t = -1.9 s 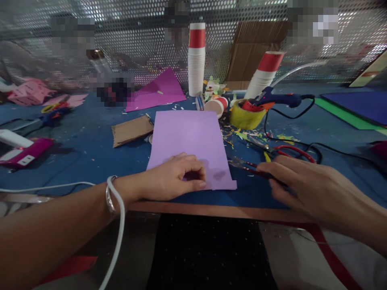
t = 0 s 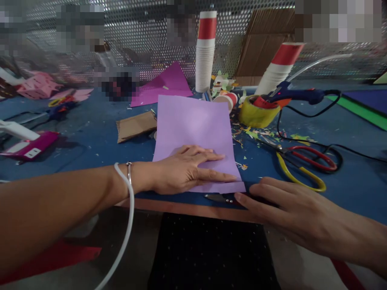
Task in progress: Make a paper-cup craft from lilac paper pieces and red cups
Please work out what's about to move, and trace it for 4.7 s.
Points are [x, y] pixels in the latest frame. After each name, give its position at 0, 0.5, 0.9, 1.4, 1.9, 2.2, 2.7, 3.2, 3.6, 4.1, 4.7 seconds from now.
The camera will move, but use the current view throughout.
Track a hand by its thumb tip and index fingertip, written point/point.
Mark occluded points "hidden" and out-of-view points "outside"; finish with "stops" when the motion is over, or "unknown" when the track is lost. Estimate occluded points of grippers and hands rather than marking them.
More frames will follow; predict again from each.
small dark thread snips: [233, 200] [232, 200] [228, 199] [225, 200] [220, 198] [212, 198] [190, 197] [181, 197] [177, 196] [178, 197] [161, 197]
left hand: [211, 183]/[232, 180] [211, 182]/[234, 179] [212, 182]/[234, 180] [212, 185]/[233, 180] [210, 183]/[233, 179] [211, 183]/[233, 179] [209, 183]/[231, 177] [204, 190]/[229, 177] [204, 185]/[231, 166] [203, 185]/[229, 167] [213, 183]/[231, 159]
right hand: [274, 204]/[239, 203] [272, 201]/[236, 199] [264, 203]/[232, 204] [251, 207]/[231, 212] [244, 211]/[226, 207] [232, 211]/[219, 212] [202, 208]/[199, 212] [193, 205]/[190, 210] [188, 203]/[185, 207] [190, 203]/[190, 209] [175, 203]/[174, 208]

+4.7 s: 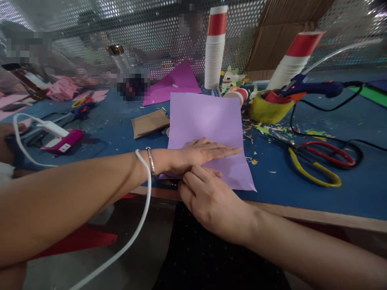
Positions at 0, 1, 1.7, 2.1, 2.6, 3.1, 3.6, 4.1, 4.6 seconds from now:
small dark thread snips: [175, 185] [165, 184] hidden hidden hidden [155, 185] [160, 187] [166, 190] [171, 192]
lilac paper strip: hidden [212, 188] [212, 188] [212, 188] [212, 188] [212, 188] [195, 177] [200, 172] [201, 174]
left hand: [223, 175]/[241, 152] [224, 178]/[239, 158] [223, 179]/[240, 160] [222, 177]/[238, 161] [223, 180]/[239, 165] [206, 152]/[212, 154] [189, 180]/[193, 174] [195, 174]/[193, 172] [186, 176]/[187, 176]
right hand: [188, 190]/[186, 196] [172, 195]/[172, 201] [158, 191]/[157, 195] [161, 190]/[162, 197] [156, 192]/[155, 196] [162, 198]/[164, 204] [200, 188]/[192, 188] [200, 191]/[191, 185] [181, 198]/[177, 191]

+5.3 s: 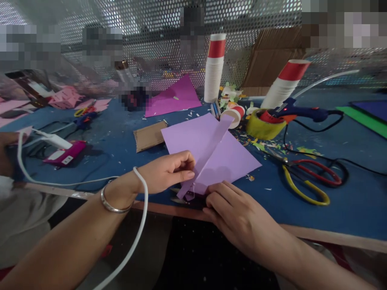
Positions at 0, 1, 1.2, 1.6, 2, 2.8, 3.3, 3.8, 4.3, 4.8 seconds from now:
lilac paper sheet: [209, 151] [201, 144] [201, 143] [201, 149] stops
small dark thread snips: [198, 204] [219, 196] [220, 195] [225, 191] [230, 189] [230, 195] [225, 197] [225, 196] [247, 169] [241, 153]
lilac paper strip: [206, 157] [201, 160] [201, 160] [205, 162] [205, 160] [199, 153] [198, 155] [200, 156] [210, 119] [214, 119]
left hand: [195, 175]/[192, 174] [203, 178]/[203, 176] [206, 180]/[206, 177] [209, 183]/[211, 181] [207, 181]/[217, 176] [200, 169]/[208, 164] [202, 173]/[210, 168] [204, 173]/[212, 167] [215, 133]/[217, 130] [221, 135]/[221, 133]
right hand: [209, 205]/[207, 214] [231, 203]/[222, 195] [232, 201]/[222, 194] [235, 193]/[224, 192] [245, 187]/[237, 191] [237, 202]/[237, 198] [226, 200]/[226, 197] [230, 199]/[230, 207] [242, 172]/[248, 171] [235, 144]/[239, 149]

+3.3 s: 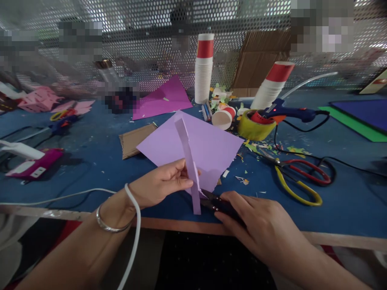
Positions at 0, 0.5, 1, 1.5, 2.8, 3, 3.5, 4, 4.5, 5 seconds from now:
small dark thread snips: [220, 205] [220, 205] [241, 174] [235, 158] [234, 156] [233, 153] [229, 148] stops
lilac paper strip: [190, 164] [190, 164] [199, 125] [204, 125] [190, 128] [192, 129] [192, 132] [198, 137] [199, 139] [201, 139]
left hand: [195, 182]/[203, 175] [197, 182]/[206, 174] [207, 137]/[208, 134] [213, 139]/[213, 137] [199, 129]/[194, 129] [202, 130]/[199, 132] [204, 131]/[200, 132] [209, 138]/[213, 137] [211, 139]/[214, 136] [212, 139]/[216, 137]
right hand: [221, 209]/[222, 206] [226, 209]/[226, 217] [237, 177]/[242, 176] [228, 149]/[232, 152] [238, 161]/[241, 167] [235, 156]/[239, 162] [229, 149]/[223, 153] [228, 149]/[226, 157] [227, 148]/[233, 162] [228, 148]/[234, 160]

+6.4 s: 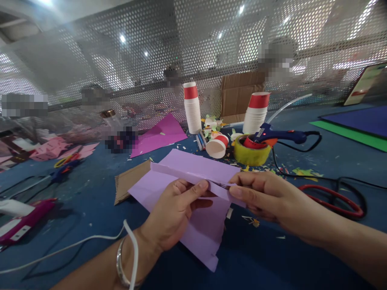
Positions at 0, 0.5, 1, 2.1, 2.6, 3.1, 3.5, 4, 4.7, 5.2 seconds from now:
small dark thread snips: [227, 187] [228, 188] [229, 187] [228, 187] [229, 188] [229, 188] [229, 190] [234, 182] [234, 183] [239, 186]
lilac paper strip: [197, 180] [199, 181] [207, 183] [217, 190] [220, 192] [224, 196] [226, 199] [226, 199] [230, 200] [240, 226]
left hand: [210, 180]/[213, 184] [213, 181]/[216, 187] [206, 177]/[206, 180] [207, 178]/[208, 183] [209, 180]/[211, 186] [211, 182]/[212, 192] [216, 185]/[218, 194] [214, 183]/[219, 195] [205, 176]/[204, 176] [210, 181]/[211, 189]
right hand: [226, 190]/[236, 202] [227, 189]/[235, 203] [227, 193]/[236, 203] [227, 191]/[235, 203] [227, 190]/[234, 202] [226, 193]/[234, 204] [225, 193]/[232, 205] [226, 187]/[230, 190] [225, 190]/[225, 185] [236, 188]/[227, 178]

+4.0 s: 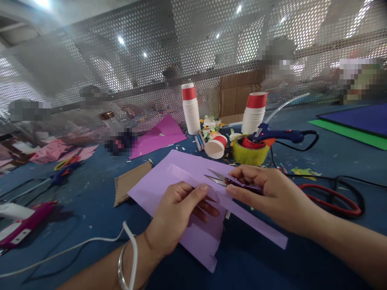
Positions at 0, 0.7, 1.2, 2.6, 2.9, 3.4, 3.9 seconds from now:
small dark thread snips: [233, 183] [233, 184] [238, 187] [231, 193] [231, 194] [232, 196] [228, 193]
lilac paper strip: [224, 200] [228, 200] [238, 227] [241, 230] [241, 230] [242, 233] [252, 232]
left hand: [213, 184]/[217, 196] [203, 177]/[203, 177] [209, 182]/[210, 190] [216, 190]/[210, 194] [219, 194]/[209, 198] [219, 196]/[207, 199] [218, 195]/[216, 198]
right hand: [225, 187]/[228, 190] [223, 191]/[224, 186] [235, 189]/[226, 178] [220, 200]/[227, 202] [220, 202]/[228, 205] [222, 202]/[235, 209] [222, 200]/[235, 207]

